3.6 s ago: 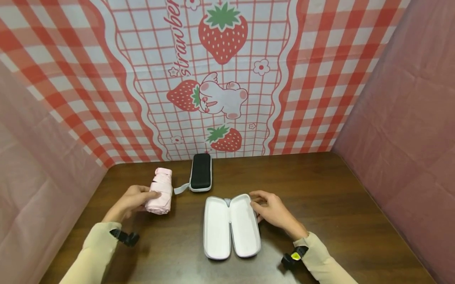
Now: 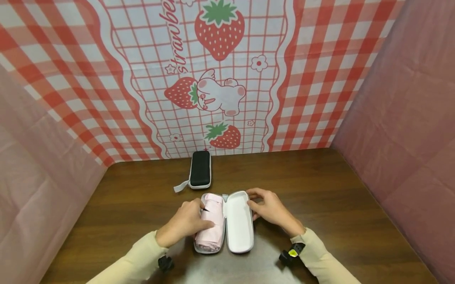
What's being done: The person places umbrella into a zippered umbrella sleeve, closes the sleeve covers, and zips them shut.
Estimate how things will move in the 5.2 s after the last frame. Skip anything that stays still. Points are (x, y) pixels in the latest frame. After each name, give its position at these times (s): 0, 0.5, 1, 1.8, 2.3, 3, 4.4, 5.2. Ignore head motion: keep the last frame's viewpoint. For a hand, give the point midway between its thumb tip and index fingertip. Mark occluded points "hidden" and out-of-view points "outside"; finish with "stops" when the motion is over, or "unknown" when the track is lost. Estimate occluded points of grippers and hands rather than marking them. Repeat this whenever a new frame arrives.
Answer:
pink folded umbrella: (210, 222) (214, 221) (219, 219) (224, 220) (225, 221) hidden hidden hidden
left hand: (214, 217) (214, 218) (216, 217) (217, 212) (221, 209) (218, 201) (225, 212) (224, 207)
right hand: (250, 198) (252, 194) (250, 192) (247, 197) (244, 202) (237, 213) stops

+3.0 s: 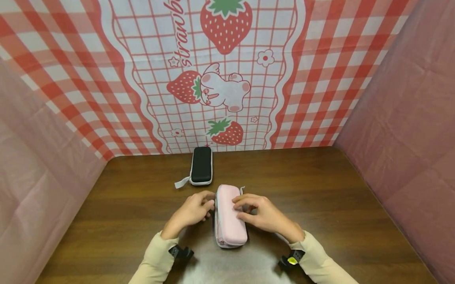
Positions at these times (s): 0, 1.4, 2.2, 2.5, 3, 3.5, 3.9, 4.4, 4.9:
pink zippered umbrella case: (230, 216) (229, 217) (223, 214) (222, 205) (217, 189) (216, 185) (218, 187) (217, 188) (218, 192)
left hand: (220, 199) (227, 210) (226, 204) (223, 197) (218, 180) (216, 176) (219, 177) (219, 178) (220, 183)
right hand: (240, 211) (238, 214) (237, 212) (244, 200) (241, 185) (239, 177) (237, 178) (238, 181) (239, 186)

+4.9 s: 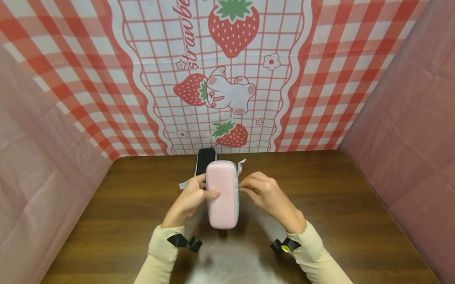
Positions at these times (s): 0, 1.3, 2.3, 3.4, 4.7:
left hand: (224, 185) (224, 185) (225, 188) (220, 182) (217, 179)
right hand: (244, 188) (246, 193) (244, 196) (241, 198) (239, 202)

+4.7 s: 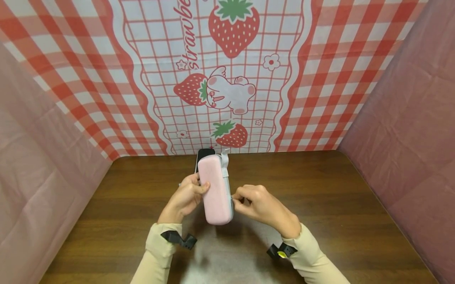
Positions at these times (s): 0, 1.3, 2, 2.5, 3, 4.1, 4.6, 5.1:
pink zippered umbrella case: (215, 189) (212, 187) (209, 183) (209, 182) (207, 180) (214, 180) (219, 181) (222, 193)
left hand: (217, 179) (214, 176) (209, 174) (207, 173) (206, 172) (213, 172) (213, 178) (216, 178)
right hand: (239, 202) (238, 203) (239, 204) (240, 203) (240, 202) (235, 199) (242, 189) (243, 191)

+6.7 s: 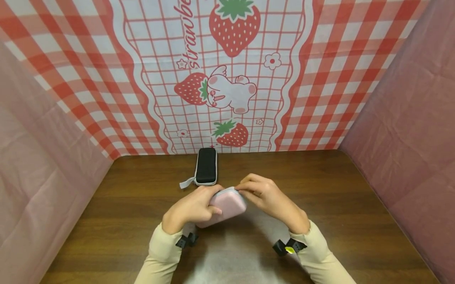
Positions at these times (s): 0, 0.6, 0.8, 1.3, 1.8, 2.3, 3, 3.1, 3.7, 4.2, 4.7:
left hand: (228, 201) (228, 204) (227, 203) (225, 201) (225, 202) (224, 201) (220, 195) (219, 195) (221, 194) stops

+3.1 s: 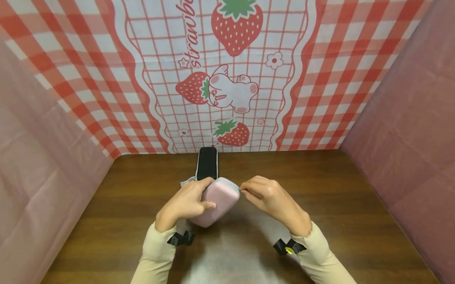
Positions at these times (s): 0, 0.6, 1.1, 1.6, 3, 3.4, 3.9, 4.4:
pink zippered umbrella case: (215, 203) (216, 201) (216, 201) (219, 201) (227, 206) (225, 207) (224, 206) (222, 203)
left hand: (221, 195) (222, 194) (221, 194) (224, 192) (231, 192) (229, 194) (228, 192) (225, 188)

